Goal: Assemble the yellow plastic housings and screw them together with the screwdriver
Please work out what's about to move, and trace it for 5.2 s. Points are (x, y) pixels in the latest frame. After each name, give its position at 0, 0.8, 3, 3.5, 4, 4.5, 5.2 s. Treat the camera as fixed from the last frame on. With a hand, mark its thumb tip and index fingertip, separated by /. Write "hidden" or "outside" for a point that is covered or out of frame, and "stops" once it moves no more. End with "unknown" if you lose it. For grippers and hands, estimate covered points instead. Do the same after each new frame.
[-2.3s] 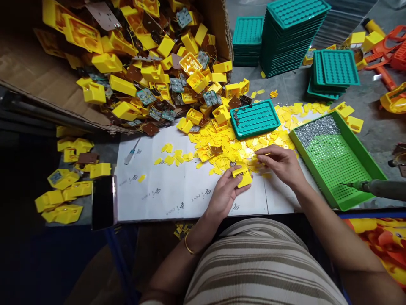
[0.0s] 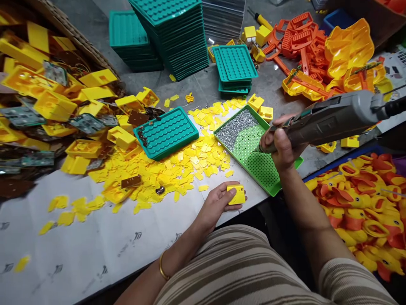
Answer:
electric screwdriver: (330, 121) (330, 166) (280, 172) stops
yellow plastic housing: (117, 191) (117, 191) (117, 191) (119, 190) (145, 233) (167, 236) (172, 225)
small circuit board: (131, 182) (131, 182) (131, 182) (131, 182) (156, 207) (165, 215) (167, 205)
small round speaker: (160, 191) (160, 191) (160, 191) (166, 207) (174, 227) (176, 225) (178, 223)
left hand: (238, 188)/(239, 185) (235, 182)/(237, 180) (101, 218)/(98, 198) (124, 197)/(121, 174) (144, 225)/(147, 212) (164, 234)/(172, 220) (168, 224)/(175, 209)
right hand: (277, 129)/(268, 122) (303, 178)/(290, 161) unknown

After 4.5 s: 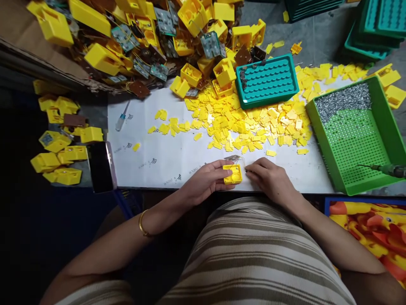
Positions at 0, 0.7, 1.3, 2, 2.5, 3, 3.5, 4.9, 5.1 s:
yellow plastic housing: (232, 175) (240, 168) (245, 170) (248, 175) (249, 191) (251, 183) (249, 177) (250, 166) (247, 162)
small circuit board: (233, 158) (237, 151) (246, 153) (256, 155) (254, 166) (258, 159) (261, 156) (259, 156) hidden
small round speaker: (244, 170) (247, 169) (249, 174) (251, 179) (250, 196) (252, 189) (251, 183) (253, 169) (251, 167)
left hand: (234, 171)/(236, 165) (240, 166)/(243, 157) (248, 171)/(249, 159) (257, 181)/(253, 165) (261, 184)/(258, 188) (258, 177)/(262, 180) (258, 171)/(259, 171) (251, 167)/(253, 155) (245, 161)/(252, 151)
right hand: (250, 173)/(246, 171) (250, 172)/(248, 168) (255, 171)/(253, 173) (262, 156)/(255, 151) (256, 174)/(247, 163) (255, 165)/(250, 157) (262, 158)/(262, 154) (259, 161)/(258, 150) (258, 172)/(251, 168)

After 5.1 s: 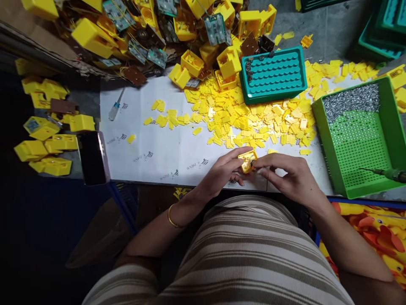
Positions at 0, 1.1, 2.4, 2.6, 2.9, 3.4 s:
electric screwdriver: (397, 175) (397, 175) (397, 175) (397, 175) (397, 175) outside
yellow plastic housing: (248, 161) (254, 171) (260, 176) (259, 175) (255, 175) (292, 165)
small circuit board: hidden hidden (260, 185) (259, 181) (254, 174) (293, 165)
small round speaker: (252, 166) (258, 174) hidden hidden hidden hidden
left hand: (247, 160)/(254, 149) (254, 175)/(263, 157) (264, 195)/(269, 164) (264, 188)/(268, 164) (262, 177)/(264, 161) (304, 166)/(295, 156)
right hand: (260, 172)/(253, 168) (268, 196)/(252, 185) (271, 186)/(265, 181) (271, 185)/(265, 181) (269, 180)/(262, 174) outside

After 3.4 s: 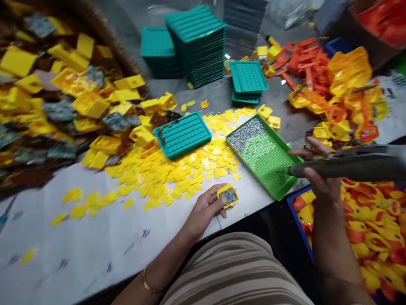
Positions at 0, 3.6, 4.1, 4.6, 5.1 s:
electric screwdriver: (355, 165) (315, 170) stops
yellow plastic housing: (227, 197) (214, 208) (193, 216) (191, 213) (189, 210)
left hand: (232, 196)/(230, 186) (208, 218)/(214, 192) (190, 229)/(196, 199) (187, 225)/(195, 197) (185, 222)/(192, 194)
right hand: (302, 165)/(306, 138) (224, 162)/(221, 147) (177, 120)/(175, 121) (175, 125)/(173, 126) (179, 134)/(174, 134)

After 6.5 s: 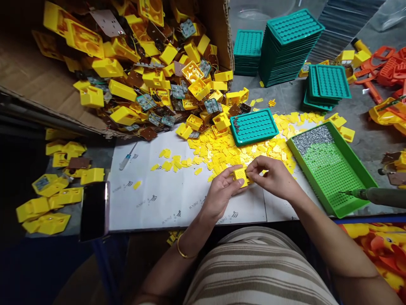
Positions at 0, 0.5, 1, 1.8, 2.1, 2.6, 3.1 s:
yellow plastic housing: (241, 176) (236, 176) (233, 172) (233, 175) (237, 182) (239, 184) (233, 195)
left hand: (247, 181)/(243, 168) (237, 178)/(236, 168) (233, 175)/(232, 165) (241, 179)/(236, 167) (242, 188)/(240, 174) (238, 187)/(239, 175) (235, 195)/(231, 185)
right hand: (249, 176)/(250, 176) (239, 130)/(234, 127) (245, 133)/(243, 134) (243, 175)/(244, 179) (243, 183)/(244, 176) (245, 192)/(236, 177) (238, 163)/(236, 161)

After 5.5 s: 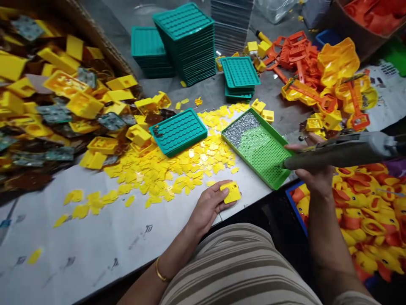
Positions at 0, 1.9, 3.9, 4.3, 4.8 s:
electric screwdriver: hidden (323, 169) (295, 165) stops
yellow plastic housing: (231, 192) (244, 186) hidden hidden hidden
flat yellow cover: (232, 191) (245, 185) hidden hidden hidden
yellow plastic housing: (138, 136) (138, 136) (137, 132) (67, 124) (152, 186)
left hand: (229, 189)/(230, 183) (245, 182)/(245, 178) (148, 143)/(136, 124) (13, 113)/(76, 119) (131, 190)/(159, 177)

